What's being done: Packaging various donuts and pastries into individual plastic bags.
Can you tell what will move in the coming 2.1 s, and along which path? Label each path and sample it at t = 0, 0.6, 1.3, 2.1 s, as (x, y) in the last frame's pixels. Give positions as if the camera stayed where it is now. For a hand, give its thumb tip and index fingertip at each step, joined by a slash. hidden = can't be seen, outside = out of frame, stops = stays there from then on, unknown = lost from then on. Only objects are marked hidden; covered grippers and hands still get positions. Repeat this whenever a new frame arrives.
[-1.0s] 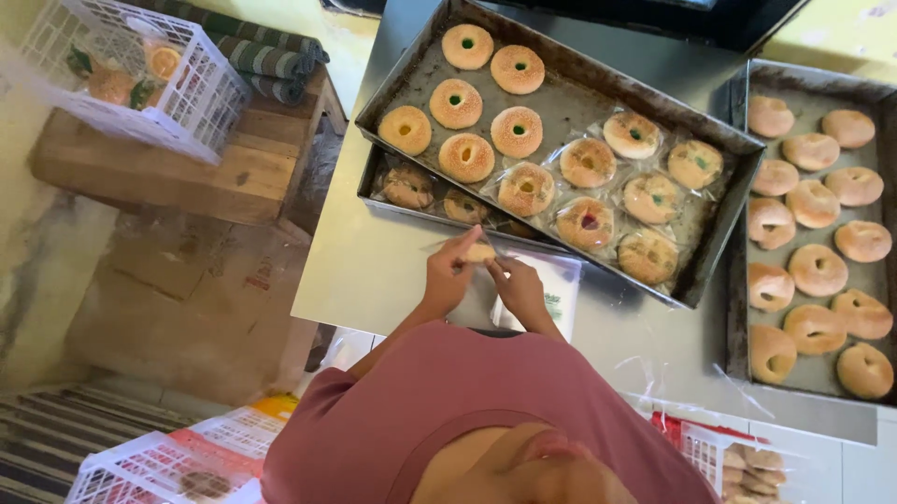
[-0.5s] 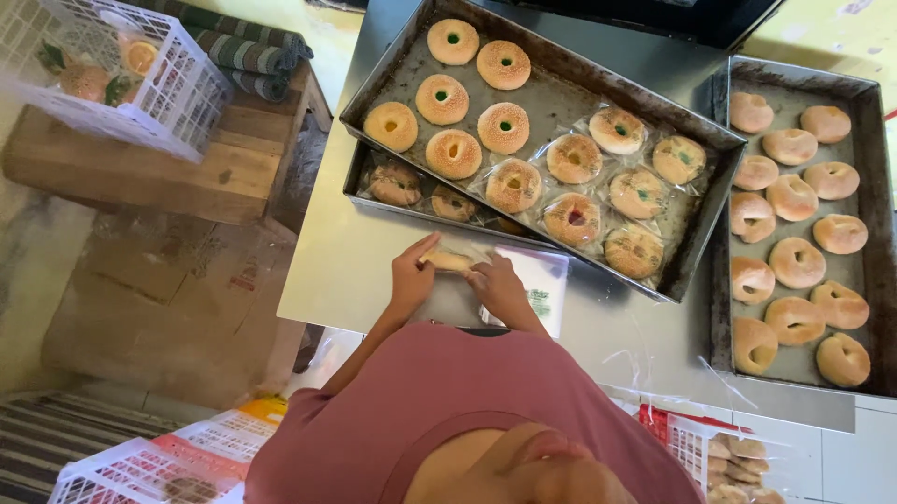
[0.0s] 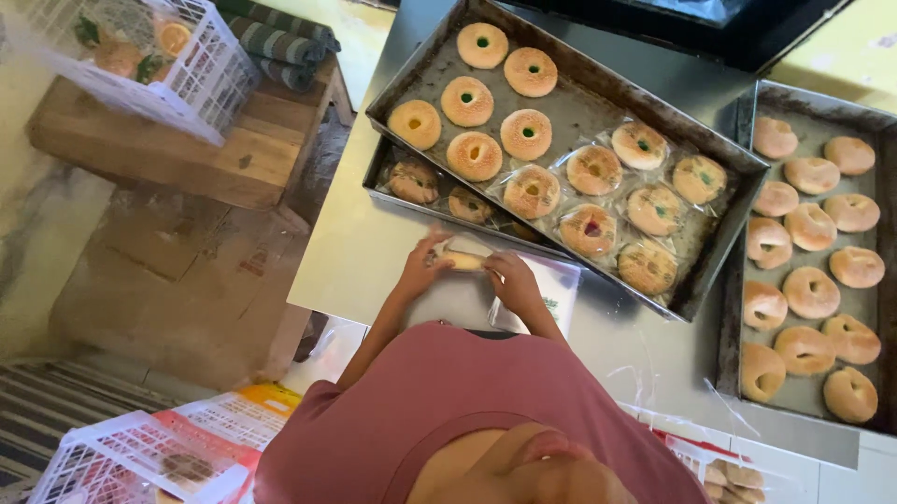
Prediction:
round golden donut: (464, 260) (453, 268) (483, 279) (496, 272)
clear plastic bag: (465, 258) (462, 257) (482, 271) (493, 261)
left hand: (451, 265)/(438, 228) (452, 259)/(446, 238) (461, 244)/(470, 246) (475, 222)/(481, 205)
right hand: (486, 272)/(484, 265) (493, 267)/(502, 245) (521, 249)/(516, 252) (482, 217)/(487, 207)

